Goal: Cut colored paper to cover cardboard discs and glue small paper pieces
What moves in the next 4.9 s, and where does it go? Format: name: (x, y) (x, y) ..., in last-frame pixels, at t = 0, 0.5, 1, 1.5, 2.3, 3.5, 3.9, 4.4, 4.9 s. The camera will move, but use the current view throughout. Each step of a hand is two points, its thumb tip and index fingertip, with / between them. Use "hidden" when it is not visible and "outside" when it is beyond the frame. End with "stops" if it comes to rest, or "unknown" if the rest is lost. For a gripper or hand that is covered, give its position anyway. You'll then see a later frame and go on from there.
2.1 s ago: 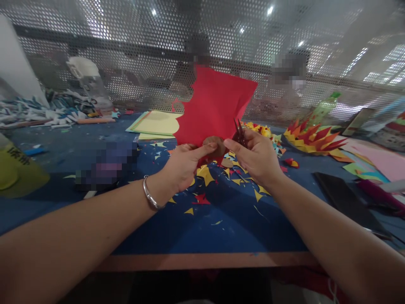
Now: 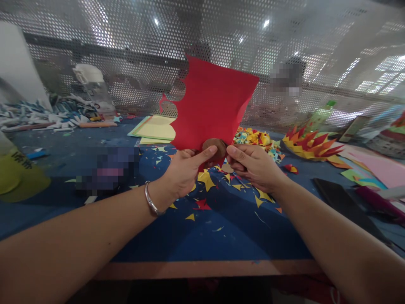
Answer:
red paper sheet: (212, 103) (211, 101) (216, 99) (229, 102) (216, 111) (243, 119) (245, 119) (231, 121) (243, 130)
brown cardboard disc: (214, 150) (215, 151) (214, 151) (214, 151) (205, 148) (214, 155) (214, 155) (206, 148) (216, 157)
left hand: (222, 147)/(220, 152) (222, 148)/(220, 152) (222, 148)/(219, 152) (221, 149)/(202, 160) (212, 146)/(210, 149) (226, 152)/(216, 161) (223, 153)/(215, 156) (213, 148)/(208, 149) (228, 158)/(218, 159)
right hand: (226, 144)/(231, 163) (228, 144)/(233, 163) (228, 145)/(235, 164) (226, 145)/(234, 166) (225, 144)/(221, 161) (226, 146)/(229, 163) stops

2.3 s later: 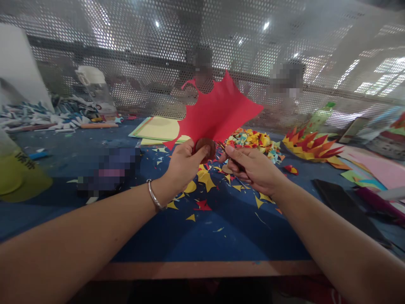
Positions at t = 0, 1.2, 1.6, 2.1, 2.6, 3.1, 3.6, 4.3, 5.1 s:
red paper sheet: (216, 112) (243, 121) (245, 121) (231, 123) (242, 132) (247, 134) (243, 140) (236, 149) (238, 142)
brown cardboard disc: (205, 149) (214, 156) (214, 156) (206, 149) (216, 158) stops
small scissors: (223, 148) (228, 156) (228, 156) (224, 153) (230, 156) hidden hidden hidden hidden
left hand: (213, 147)/(210, 150) (226, 153)/(217, 162) (223, 154)/(215, 157) (214, 149)/(209, 150) (228, 159)/(218, 159) (229, 160)/(221, 162) (226, 162)/(217, 165) (227, 165)/(222, 161) (225, 165)/(217, 165)
right hand: (225, 145)/(221, 162) (226, 147)/(229, 164) (228, 146)/(231, 163) (225, 149)/(230, 167) (226, 148)/(231, 166) (227, 149)/(235, 167) (226, 153)/(235, 169) (229, 156)/(229, 164) (229, 157)/(237, 171)

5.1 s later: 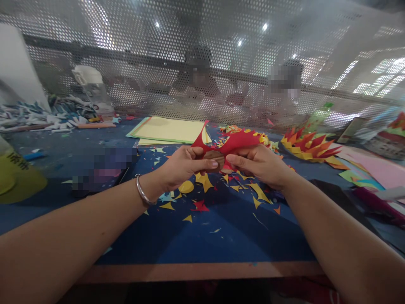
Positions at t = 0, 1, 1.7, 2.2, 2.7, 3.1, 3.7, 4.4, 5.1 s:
red paper sheet: (235, 142) (237, 152) (233, 150) (224, 157) (224, 161) (226, 163) (226, 165) stops
brown cardboard disc: (213, 160) (214, 167) (212, 166) (216, 157) (207, 152) (208, 153) (208, 152) (213, 156) (213, 156)
left hand: (222, 165)/(214, 166) (221, 175)/(219, 173) (221, 173)/(215, 171) (221, 162)/(215, 155) (216, 149)/(213, 147) (217, 150)/(216, 148) (217, 149)/(213, 147) (222, 156)/(220, 152) (222, 158)/(221, 151)
right hand: (226, 157)/(234, 172) (224, 165)/(233, 171) (226, 166)/(238, 177) (222, 159)/(227, 160) (227, 146)/(224, 163) (225, 148)/(228, 168) (226, 146)/(231, 168) (225, 147)/(233, 168) (224, 149)/(234, 169)

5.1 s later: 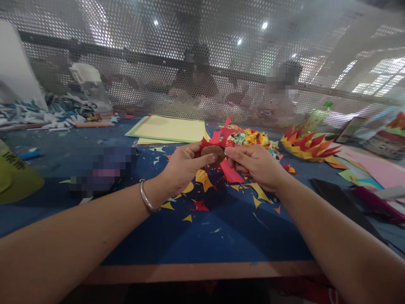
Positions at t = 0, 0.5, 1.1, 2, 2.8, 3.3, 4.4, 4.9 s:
red paper sheet: (228, 165) (228, 165) (229, 168) (230, 171) stops
brown cardboard disc: (213, 155) (212, 155) (211, 157) (212, 162) (214, 164) (215, 158) (213, 159) (212, 162)
left hand: (222, 157)/(221, 150) (222, 157)/(222, 153) (223, 160)/(222, 161) (225, 166)/(219, 170) (226, 169)/(221, 173) (225, 165)/(220, 164) (221, 167)/(221, 167) (218, 171)/(220, 171)
right hand: (224, 148)/(234, 168) (225, 149)/(235, 169) (224, 152)/(237, 170) (223, 156)/(241, 171) (223, 157)/(241, 172) (225, 154)/(240, 171) (225, 155)/(238, 172) (223, 158)/(239, 174)

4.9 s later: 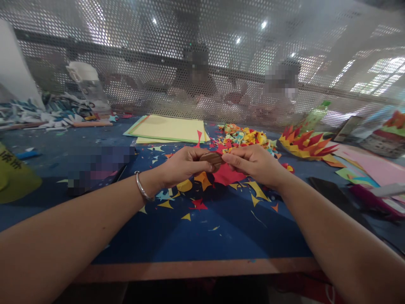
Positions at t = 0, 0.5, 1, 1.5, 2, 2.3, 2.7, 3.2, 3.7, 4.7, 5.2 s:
red paper sheet: (227, 171) (226, 173) (225, 175) (224, 176) (222, 177) (223, 170) (223, 170) (211, 156) (204, 128) hidden hidden
brown cardboard disc: (211, 160) (210, 164) (210, 166) (209, 166) (209, 167) (214, 184) (202, 194) (202, 194) (202, 194) (202, 194) (207, 211)
small scissors: hidden hidden hidden hidden hidden (233, 156) (233, 155) (233, 153) (226, 167) hidden hidden
left hand: (217, 170)/(218, 170) (215, 174)/(221, 175) (213, 176)/(218, 178) (211, 176)/(215, 180) (210, 178)/(206, 181) (214, 197)/(213, 196) (207, 173)/(209, 169) (197, 159)/(196, 162) (187, 139)/(189, 130) unknown
right hand: (221, 156)/(237, 172) (219, 159)/(238, 173) (218, 160)/(239, 173) (218, 161)/(236, 174) (217, 161)/(235, 176) (227, 144)/(235, 163) (227, 145)/(242, 160) (224, 156)/(241, 163) (218, 173)/(229, 174) (203, 196)/(207, 185) (208, 200)/(212, 196)

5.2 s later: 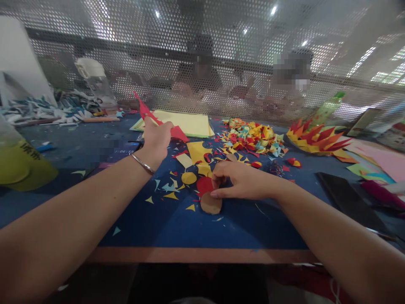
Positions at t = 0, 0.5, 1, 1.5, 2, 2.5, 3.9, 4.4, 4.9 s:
red paper sheet: hidden (167, 128) (176, 134) stops
red paper circle: (204, 186) (205, 186) (206, 185) (206, 182) (207, 156) (215, 154) (217, 157) (220, 150) (219, 154)
right hand: (212, 193)/(216, 188) (210, 186)/(208, 179) (213, 178)/(214, 176) (216, 175)/(216, 174) (219, 162)/(214, 157) (219, 156)/(223, 158) (220, 158)/(224, 159) (226, 155)/(229, 156) (223, 156)/(227, 159)

